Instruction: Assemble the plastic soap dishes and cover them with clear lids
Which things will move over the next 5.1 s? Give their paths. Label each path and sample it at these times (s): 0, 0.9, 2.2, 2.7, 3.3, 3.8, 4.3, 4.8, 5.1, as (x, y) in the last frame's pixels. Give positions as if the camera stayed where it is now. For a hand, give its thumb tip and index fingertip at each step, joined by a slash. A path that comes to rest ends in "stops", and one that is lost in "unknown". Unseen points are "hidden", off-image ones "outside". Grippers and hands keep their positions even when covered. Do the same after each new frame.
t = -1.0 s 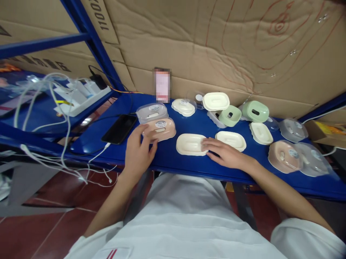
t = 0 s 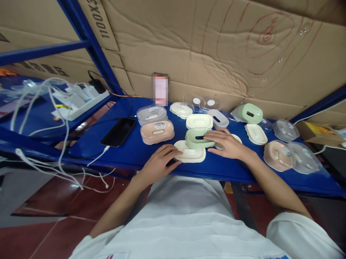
cream soap dish base: (190, 152) (188, 153) (188, 153) (187, 153) (188, 154) (186, 152) (185, 151) (148, 113) (148, 113)
green slotted soap dish insert: (200, 138) (188, 148) (188, 150) (187, 150) (188, 150) (186, 149) (185, 147) (148, 110) (148, 110)
clear lid with sticker: (195, 103) (195, 103) (187, 145) (188, 148) (188, 148) (186, 147) (185, 145) (147, 105) (147, 105)
cream soap dish base: (236, 140) (236, 140) (236, 140) (236, 140) (236, 140) (236, 140) (236, 140) (228, 143) (227, 142)
left hand: (180, 161)/(183, 155) (181, 162)/(185, 156) (180, 162)/(185, 145) (180, 162)/(183, 143) (180, 162)/(180, 150) (179, 160)/(180, 146) (179, 158)/(178, 144) (148, 116)/(137, 104) unknown
right hand: (207, 150)/(201, 139) (197, 166)/(188, 158) (198, 155)/(191, 140) (198, 159)/(187, 148) (195, 162)/(185, 151) (196, 159)/(186, 148) (198, 160)/(192, 141) (209, 136)/(209, 135) (219, 133)/(217, 134)

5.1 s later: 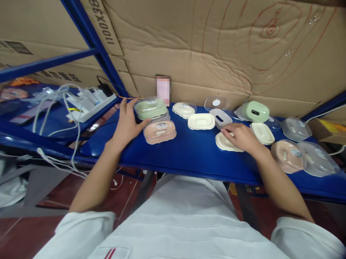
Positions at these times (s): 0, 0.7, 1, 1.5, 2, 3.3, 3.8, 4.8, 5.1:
cream soap dish base: (229, 142) (201, 155) (197, 151) (197, 154) (197, 153) (198, 153) (196, 154) (193, 152) (192, 152)
lavender slotted soap dish insert: (221, 118) (220, 119) (222, 112) (196, 142) (196, 148) (197, 148) (195, 149) (192, 147) (192, 147)
clear lid with sticker: (216, 103) (216, 103) (216, 103) (216, 103) (216, 103) (215, 117) (215, 115) (192, 144) (192, 145)
right hand: (221, 132)/(220, 134) (218, 128)/(220, 119) (225, 120)/(224, 117) (206, 154)/(201, 150) (201, 163)/(194, 152) (217, 123)/(216, 117) (221, 118)/(221, 114) (202, 161)/(196, 140) (200, 161)/(194, 143)

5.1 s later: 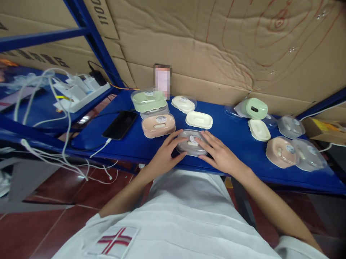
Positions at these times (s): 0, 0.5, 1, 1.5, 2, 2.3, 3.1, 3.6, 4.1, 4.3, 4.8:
cream soap dish base: (192, 147) (195, 148) (193, 150) (159, 124) stops
lavender slotted soap dish insert: (192, 143) (195, 144) (193, 146) (158, 119) stops
clear lid with sticker: (192, 140) (195, 141) (194, 144) (158, 114) stops
cream soap dish base: (199, 120) (199, 120) (199, 120) (199, 120) (199, 121) (191, 137) (193, 142) stops
green slotted soap dish insert: (256, 109) (256, 109) (256, 109) (256, 109) (256, 109) (256, 109) (212, 118) (192, 138) stops
clear lid with sticker: (233, 111) (233, 111) (233, 111) (233, 111) (233, 111) (233, 111) (233, 111) (233, 111) (233, 111) (233, 111) (221, 120)
left hand: (185, 152)/(188, 140) (187, 154)/(191, 141) (188, 158)/(188, 144) (156, 129)/(148, 114) (184, 154)/(189, 139) (185, 154)/(189, 140) (182, 151)/(187, 134) (182, 150)/(185, 142) (183, 151)/(183, 146) stops
right hand: (200, 156)/(195, 138) (201, 157)/(198, 139) (201, 160)/(200, 140) (201, 157)/(199, 139) (203, 140)/(202, 124) (212, 133)/(206, 128) (216, 130)/(213, 123) (196, 153)/(188, 144) (201, 147)/(192, 139) (223, 121)/(223, 112) (218, 125)/(218, 115)

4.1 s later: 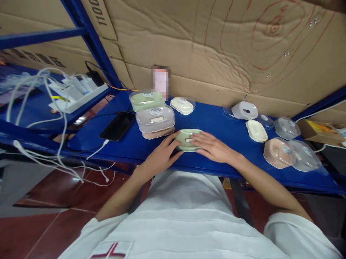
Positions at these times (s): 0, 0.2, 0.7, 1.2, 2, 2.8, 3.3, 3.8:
cream soap dish base: (190, 145) (191, 145) (191, 145) (190, 147) (187, 147) (209, 120) (207, 114) (207, 114)
green slotted soap dish insert: (190, 140) (191, 140) (191, 140) (190, 142) (187, 143) (209, 116) (208, 111) (208, 111)
clear lid with sticker: (230, 112) (230, 112) (220, 120) (219, 125) (188, 139) (210, 113) (208, 108) (208, 108)
clear lid with sticker: (183, 104) (183, 104) (183, 104) (183, 104) (183, 104) (183, 104) (183, 103) (197, 139)
left hand: (182, 152)/(182, 147) (182, 152)/(182, 147) (182, 152)/(183, 147) (182, 154)/(181, 148) (183, 155)/(182, 132) (182, 154)/(183, 133) (182, 155)/(186, 140) (183, 157)/(190, 141)
right hand: (200, 147)/(191, 139) (222, 122)/(222, 112) (217, 126)/(217, 115) (215, 133)/(215, 119) (195, 153)/(185, 142) (207, 128)/(203, 115) (187, 112)/(187, 103) (225, 120)/(222, 113)

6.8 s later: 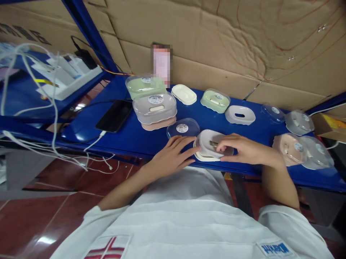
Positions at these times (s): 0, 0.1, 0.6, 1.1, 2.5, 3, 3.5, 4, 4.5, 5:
clear lid with sticker: (183, 130) (183, 130) (183, 130) (183, 130) (189, 133) (223, 93) (216, 86) (219, 84) stops
cream soap dish base: (208, 152) (207, 154) (197, 158) (200, 161) (189, 143) (221, 102) (214, 94) (216, 92) stops
lavender slotted soap dish insert: (214, 143) (212, 145) (201, 149) (201, 157) (189, 138) (222, 97) (215, 90) (217, 88) stops
cream soap dish base: (184, 94) (184, 94) (184, 94) (184, 94) (184, 94) (184, 94) (184, 94) (186, 97) (197, 135) (192, 140)
left hand: (193, 159)/(201, 149) (193, 160)/(200, 149) (194, 166)/(193, 158) (192, 171)/(189, 164) (183, 148)/(185, 128) (184, 147)/(184, 125) (185, 147)/(187, 134) (185, 147)/(188, 136) (186, 149)/(191, 142) (186, 148)/(187, 148)
right hand: (221, 161)/(220, 156) (218, 162)/(216, 157) (209, 164)/(203, 159) (208, 137)/(195, 130) (201, 153)/(193, 136) (223, 109)/(227, 93) (217, 104)/(221, 84) (187, 112)/(185, 103) (256, 105)/(256, 101) (252, 110)/(263, 105)

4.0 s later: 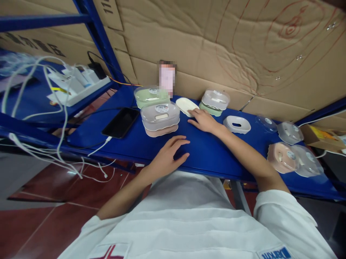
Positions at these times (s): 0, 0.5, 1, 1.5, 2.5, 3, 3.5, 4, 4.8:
lavender slotted soap dish insert: (237, 124) (237, 124) (237, 124) (237, 124) (207, 125) (195, 142) (195, 143) (195, 144) (203, 140)
cream soap dish base: (188, 107) (198, 142) (194, 146) (194, 146) (192, 145) (194, 148) (194, 148) (194, 148) (202, 145)
clear lid with sticker: (267, 124) (267, 124) (267, 125) (235, 121) (241, 124) (241, 124) (237, 122) (196, 140) (203, 137)
left hand: (187, 153)/(190, 143) (188, 155)/(192, 148) (187, 154)/(188, 154) (187, 156)/(189, 154) (186, 153)/(190, 144) (187, 154)/(192, 147) (186, 154)/(190, 147) (188, 154)/(186, 130) (188, 153)/(188, 134)
right hand: (188, 121)/(187, 112) (251, 116)/(251, 112) (247, 120)/(257, 116) (228, 118)/(225, 117) (210, 137)/(202, 127) (203, 155)/(194, 151) (231, 130)/(236, 117) (198, 153)/(191, 134) (207, 152)/(199, 131)

